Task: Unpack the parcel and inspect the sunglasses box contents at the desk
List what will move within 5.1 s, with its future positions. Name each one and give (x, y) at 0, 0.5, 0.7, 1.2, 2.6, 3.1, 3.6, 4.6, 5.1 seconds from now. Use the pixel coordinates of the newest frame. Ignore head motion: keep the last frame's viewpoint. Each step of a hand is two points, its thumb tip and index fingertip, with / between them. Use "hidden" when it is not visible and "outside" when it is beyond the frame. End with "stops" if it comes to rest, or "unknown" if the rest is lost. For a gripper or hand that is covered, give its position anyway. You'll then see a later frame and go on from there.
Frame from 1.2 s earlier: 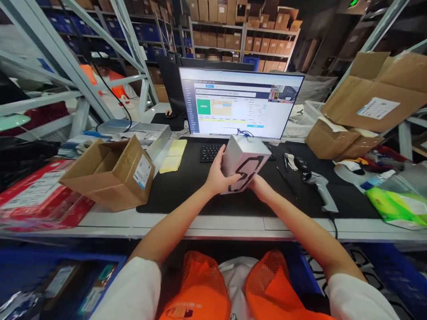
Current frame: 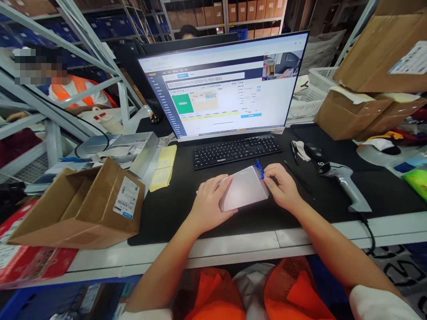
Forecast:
silver box sleeve with sunglasses picture: (242, 188) (239, 189) (226, 183) (229, 192) (124, 201) (134, 203) stops
silver inner box tray: hidden (273, 176) (266, 183) hidden (253, 200) (255, 211) (256, 214) (262, 209) (261, 204)
black sunglasses case: hidden hidden hidden hidden (245, 184) (248, 181) (281, 149) (274, 171) (277, 171)
grey cloth sunglasses pouch: hidden hidden hidden hidden hidden (251, 182) (260, 176) (272, 166) (273, 167)
left hand: (233, 208)/(232, 177) (228, 203)/(230, 177) (219, 198)/(235, 183) (209, 209)/(210, 174) (184, 203)/(182, 187) (237, 203)/(220, 172) (243, 229)/(240, 195) (236, 213)/(238, 213) (241, 224)/(230, 223)
right hand: (266, 178)/(266, 181) (285, 168)/(283, 166) (269, 185)/(268, 154) (261, 210)/(250, 170) (261, 181)/(256, 177) (267, 167)/(263, 166) (302, 143)/(301, 153) (286, 161)/(287, 162) (292, 157)/(289, 153)

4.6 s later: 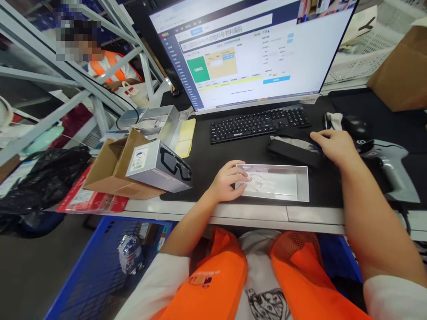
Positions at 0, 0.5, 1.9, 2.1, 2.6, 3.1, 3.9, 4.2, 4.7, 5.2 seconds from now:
silver inner box tray: (272, 182) (272, 178) (278, 180) (277, 180) (277, 179) (274, 177) (221, 152) (217, 151) stops
black sunglasses case: (295, 147) (296, 146) (296, 146) (296, 146) (296, 146) (296, 146) (298, 150) (290, 156) (286, 173) (285, 174)
grey cloth sunglasses pouch: (294, 142) (293, 142) hidden hidden hidden hidden hidden (287, 144) (284, 172) (285, 170)
white paper leaflet: (260, 183) (260, 183) (264, 179) (265, 179) (268, 179) (268, 179) hidden hidden hidden hidden
left hand: (246, 184)/(247, 184) (251, 195)/(240, 192) (259, 200)/(247, 198) (259, 198)/(247, 198) (258, 196)/(245, 195) (257, 194)/(243, 191) (216, 164)/(213, 157) (271, 166)/(273, 152) (273, 177)/(277, 160) (274, 183)/(275, 156)
right hand: (311, 136)/(313, 138) (319, 130)/(317, 125) (272, 180)/(278, 188) (275, 179)/(278, 186) (304, 198)/(295, 192) (286, 178)/(281, 168) (308, 159)/(307, 150) (305, 163)/(302, 151) (308, 177)/(298, 170) (306, 165)/(304, 168)

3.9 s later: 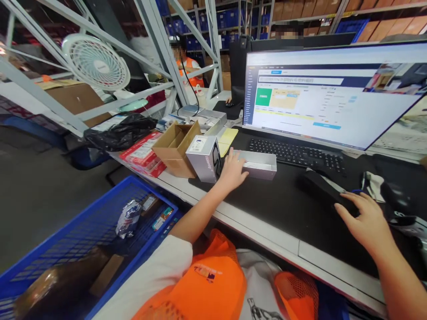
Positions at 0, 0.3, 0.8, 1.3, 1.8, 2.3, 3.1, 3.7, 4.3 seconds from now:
black sunglasses case: (328, 193) (321, 194) (310, 208) (310, 208) (310, 209) (309, 208) (309, 206) (311, 208) (308, 202)
grey cloth sunglasses pouch: hidden (320, 183) (307, 207) (310, 204) (381, 187) (352, 185) (332, 182) stops
small clear plastic packet: hidden hidden hidden hidden (314, 209) (319, 209) (319, 208) (308, 202) hidden
left hand: (248, 172)/(248, 165) (301, 194)/(307, 183) (297, 205)/(306, 192) (296, 212)/(304, 188) (298, 211)/(302, 198) (310, 212)/(302, 212) (311, 210)/(315, 211) (306, 203)/(296, 200) (315, 228)/(314, 211)
right hand: (337, 205)/(338, 196) (334, 206)/(334, 195) (333, 220)/(325, 210) (337, 207)/(333, 209) outside (390, 183)/(377, 189) (355, 182)/(344, 184) (347, 182)/(339, 185) (347, 183)/(339, 185)

